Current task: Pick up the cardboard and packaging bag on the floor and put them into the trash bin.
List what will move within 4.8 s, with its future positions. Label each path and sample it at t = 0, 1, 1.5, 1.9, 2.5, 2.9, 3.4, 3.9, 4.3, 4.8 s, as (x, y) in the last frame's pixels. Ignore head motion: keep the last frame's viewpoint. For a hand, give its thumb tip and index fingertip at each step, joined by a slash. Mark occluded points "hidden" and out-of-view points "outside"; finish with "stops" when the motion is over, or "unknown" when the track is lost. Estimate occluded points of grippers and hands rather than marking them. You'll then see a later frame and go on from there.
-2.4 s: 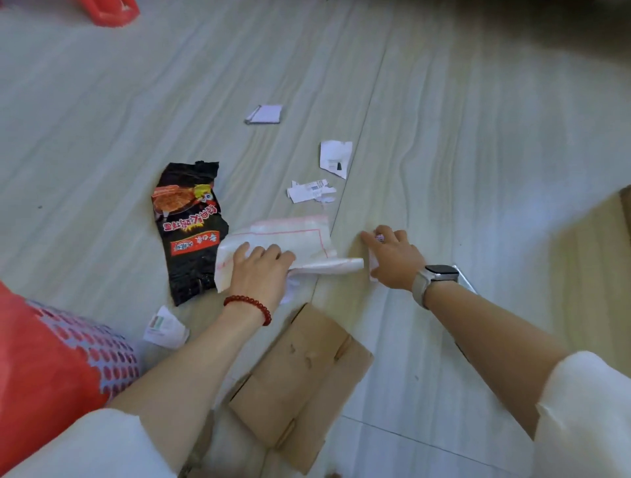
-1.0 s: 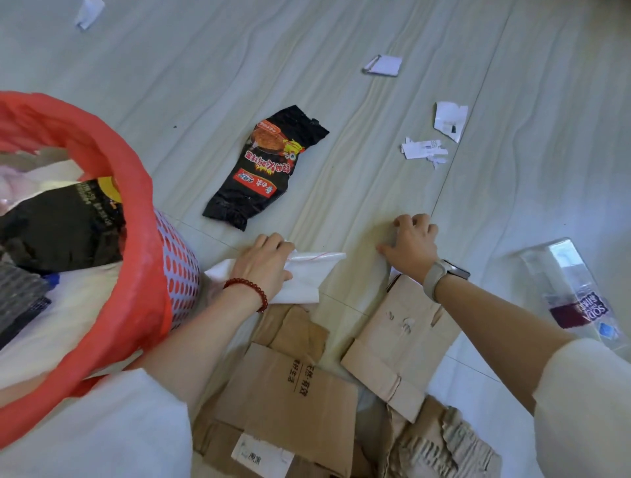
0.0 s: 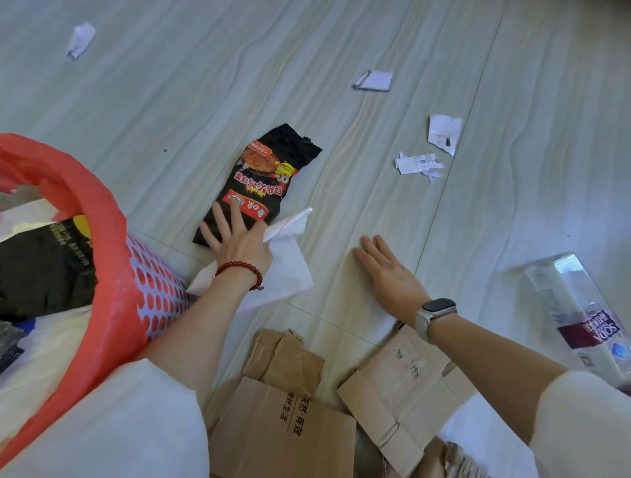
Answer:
white packaging bag: (274, 264) (304, 164) outside outside outside outside (20, 353) outside outside outside
black noodle wrapper: (259, 182) (315, 36) (55, 162) (78, 242) (90, 301) (49, 303) (98, 285) outside stops
small paper tag: hidden (408, 216) (95, 221) (68, 244) (39, 269) (39, 269) (39, 269) hidden hidden hidden
left hand: (261, 243)/(262, 234) (237, 121)/outside outside outside outside outside (34, 317)/(19, 260) outside (299, 142)/(307, 117) (411, 295)/(411, 262)
right hand: (388, 272)/(356, 239) (376, 49)/(349, 111) outside outside (18, 371)/outside outside (98, 354)/(89, 301) outside (378, 153)/(350, 171) (473, 327)/(476, 289)

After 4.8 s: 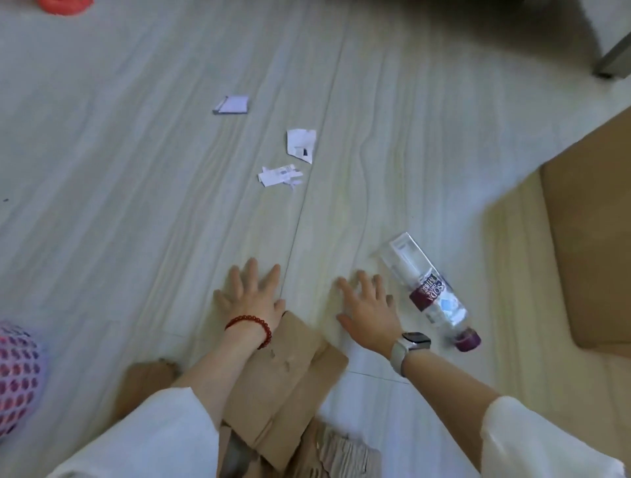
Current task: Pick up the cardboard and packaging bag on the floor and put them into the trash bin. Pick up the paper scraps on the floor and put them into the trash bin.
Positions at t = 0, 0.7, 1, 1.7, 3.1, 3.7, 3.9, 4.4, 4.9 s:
folded paper scrap: (232, 104) (232, 104) (232, 104) (232, 104) (205, 96) (205, 92) (62, 44) hidden hidden
paper scrap with black mark: (302, 144) (302, 144) (302, 144) (302, 144) (238, 138) (220, 137) (118, 135) outside outside
ragged paper scrap: (280, 175) (280, 175) (280, 175) (280, 175) (251, 176) (177, 151) outside hidden hidden
right hand: (339, 311)/(340, 276) outside/(607, 387) unknown

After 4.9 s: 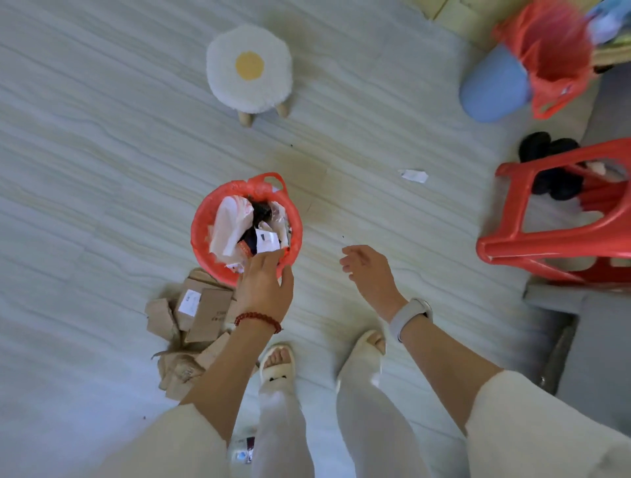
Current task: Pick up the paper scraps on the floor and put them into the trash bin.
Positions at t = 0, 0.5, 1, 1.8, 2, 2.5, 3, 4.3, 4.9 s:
narrow white paper strip: (414, 175) (414, 175) (408, 173) (369, 175) (332, 169) (265, 232) (106, 107) stops
perforated bin with red liner: (246, 232) (246, 232) (246, 232) (246, 232) (246, 232) (246, 232) (245, 235) outside outside
left hand: (287, 265)/(284, 253) (400, 174)/(392, 167) (375, 184)/(364, 168) (341, 177)/(331, 167) (301, 200)/(287, 191) (223, 268)/(210, 267) (225, 243)/(190, 262) outside outside
right hand: (355, 254)/(343, 252) (478, 182)/(467, 179) (418, 176)/(414, 164) (382, 165)/(376, 166) (351, 161)/(341, 164) (273, 216)/(260, 215) (250, 197)/(246, 179) outside outside

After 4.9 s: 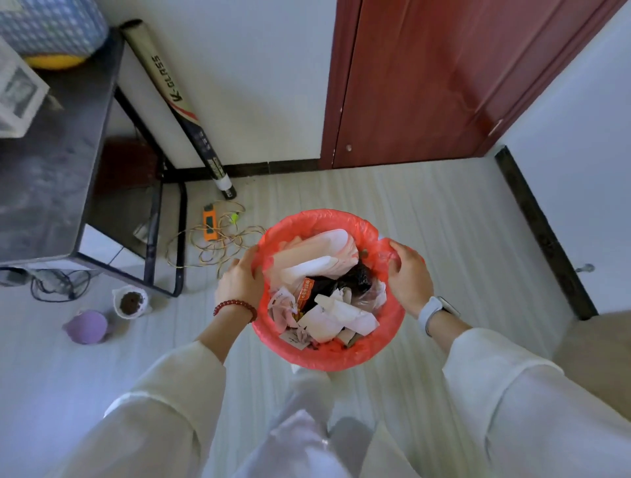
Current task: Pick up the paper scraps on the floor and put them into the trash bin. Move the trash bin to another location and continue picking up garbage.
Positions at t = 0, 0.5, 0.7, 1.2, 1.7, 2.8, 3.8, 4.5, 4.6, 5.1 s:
perforated bin with red liner: (327, 290) (299, 174) (291, 163) (283, 182) (276, 170) (260, 162) hidden hidden hidden hidden
left hand: (256, 264)/(257, 246) (243, 144)/(244, 132) (244, 140)/(242, 131) (253, 179)/(248, 169) (256, 173)/(252, 163) (257, 385)/(249, 395) outside outside outside outside
right hand: (395, 257)/(389, 243) (345, 131)/(341, 127) (326, 130)/(323, 123) (308, 167)/(305, 158) (299, 162)/(299, 158) (235, 302)/(237, 312) outside unknown

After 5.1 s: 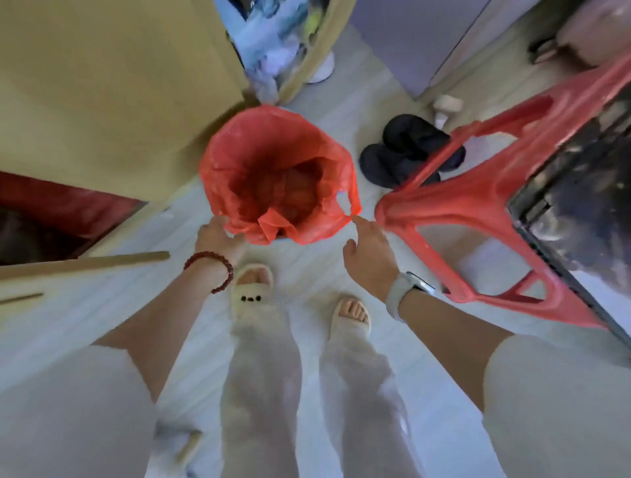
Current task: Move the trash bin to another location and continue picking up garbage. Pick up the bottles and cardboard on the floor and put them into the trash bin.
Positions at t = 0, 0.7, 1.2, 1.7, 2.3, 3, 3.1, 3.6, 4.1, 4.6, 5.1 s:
blue bin with red liner: (280, 177) (303, 217) (409, 376) outside outside outside outside outside stops
left hand: (238, 229)/(228, 216) (242, 169)/(239, 159) (409, 255)/(429, 221) outside outside outside outside outside outside outside outside
right hand: (350, 238)/(353, 209) (374, 225)/(392, 209) outside outside outside outside outside outside outside outside outside

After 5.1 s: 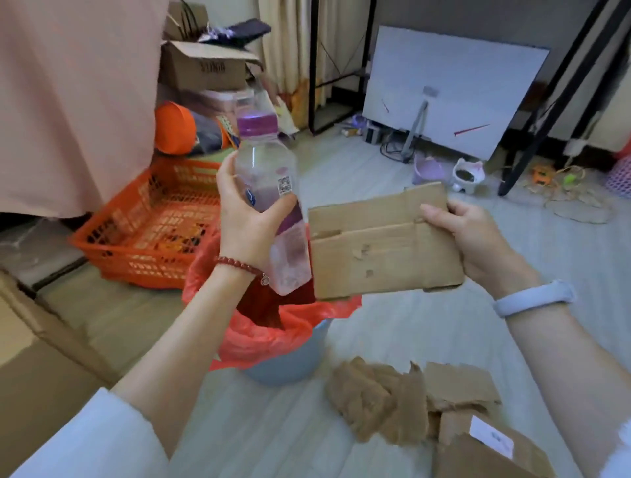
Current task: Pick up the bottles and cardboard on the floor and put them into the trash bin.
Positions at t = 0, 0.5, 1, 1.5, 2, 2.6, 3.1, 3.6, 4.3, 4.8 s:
clear bottle with purple cap: (273, 202) (280, 256) (284, 291) (284, 291) (284, 291) hidden hidden hidden hidden hidden
flat rectangular cardboard piece: (383, 243) (299, 296) hidden hidden hidden hidden hidden hidden hidden hidden
crumpled corrugated cardboard piece: (359, 396) (359, 396) (370, 397) (388, 399) (380, 229) hidden hidden hidden hidden hidden
long bent cardboard piece: (407, 406) (407, 406) (412, 401) (420, 373) (446, 214) (259, 268) stops
small torn cardboard scrap: hidden hidden hidden (380, 397) (380, 397) (380, 397) (390, 405) (381, 410) (352, 230) hidden
folded angular cardboard piece: (460, 385) (460, 385) (460, 385) (460, 385) (460, 385) (460, 385) (443, 392) (445, 404) (440, 255) (312, 286)
left hand: (298, 195)/(246, 153) (280, 244)/(267, 227) (382, 417)/(373, 374) (388, 404)/(374, 360) (375, 244)/(364, 243) (317, 280)/(317, 269) (401, 402)/(390, 369) (379, 398)/(373, 389) (349, 226)/(340, 210) (290, 257)/(283, 237)
right hand: (420, 213)/(414, 212) (331, 236)/(324, 234) (406, 408)/(433, 377) (446, 381)/(445, 380) (478, 254)/(481, 265) (366, 277)/(359, 266) (458, 389)/(463, 363) (455, 389)/(466, 387) (480, 248)/(480, 254) (346, 229)/(347, 220)

